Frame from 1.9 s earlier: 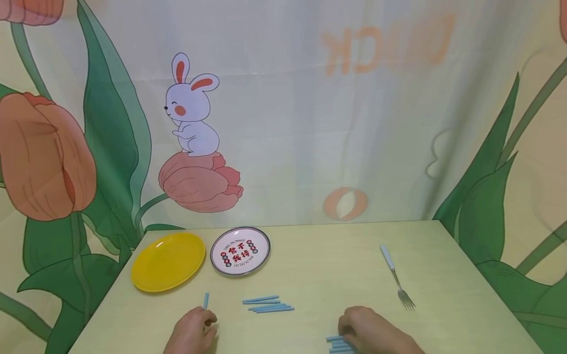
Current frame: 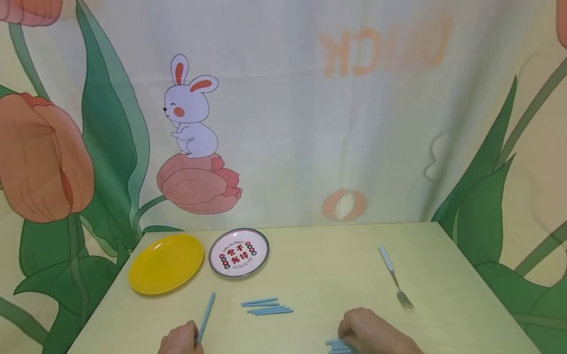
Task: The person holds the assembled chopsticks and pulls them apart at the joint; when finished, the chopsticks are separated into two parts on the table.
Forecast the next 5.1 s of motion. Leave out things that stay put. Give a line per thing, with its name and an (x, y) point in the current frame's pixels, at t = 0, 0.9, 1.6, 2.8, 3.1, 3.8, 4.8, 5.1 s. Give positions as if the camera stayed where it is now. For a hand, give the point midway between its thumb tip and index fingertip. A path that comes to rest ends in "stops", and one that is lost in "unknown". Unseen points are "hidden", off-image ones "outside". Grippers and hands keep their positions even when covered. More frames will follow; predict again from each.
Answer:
light blue chopstick tip half: hidden (212, 318) (227, 309) (256, 295) (263, 294) (276, 291) (287, 297) (289, 297)
light blue chopstick handle half: hidden (225, 293) (243, 286) (282, 284) (288, 285) (302, 287) (312, 295) (313, 297)
right hand: (336, 329) (334, 308) (330, 298) (321, 286) (319, 285) (311, 286) (304, 290) (303, 291)

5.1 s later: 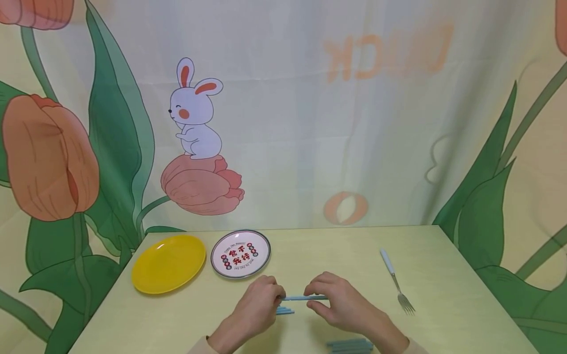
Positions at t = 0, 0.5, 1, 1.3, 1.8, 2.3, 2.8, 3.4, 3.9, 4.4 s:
light blue chopstick tip half: (291, 298) (292, 298) (291, 302) (290, 303) (290, 311) (245, 296) (249, 300) (254, 296) (256, 293) (260, 292)
light blue chopstick handle half: (315, 298) (307, 298) (308, 301) (306, 303) (307, 311) (338, 299) (336, 307) stops
left hand: (282, 290) (286, 290) (286, 292) (286, 294) (288, 301) (240, 287) (248, 290) (254, 288) (256, 286) (260, 284)
right hand: (305, 292) (304, 294) (305, 294) (305, 295) (308, 301) (338, 289) (333, 298) stops

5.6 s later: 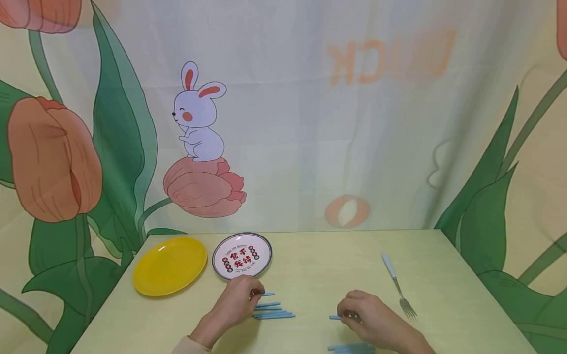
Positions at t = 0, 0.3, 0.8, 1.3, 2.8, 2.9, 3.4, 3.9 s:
light blue chopstick handle half: (338, 318) (337, 319) (336, 322) (335, 324) (335, 340) stops
right hand: (335, 309) (335, 310) (334, 313) (334, 315) (333, 327) stops

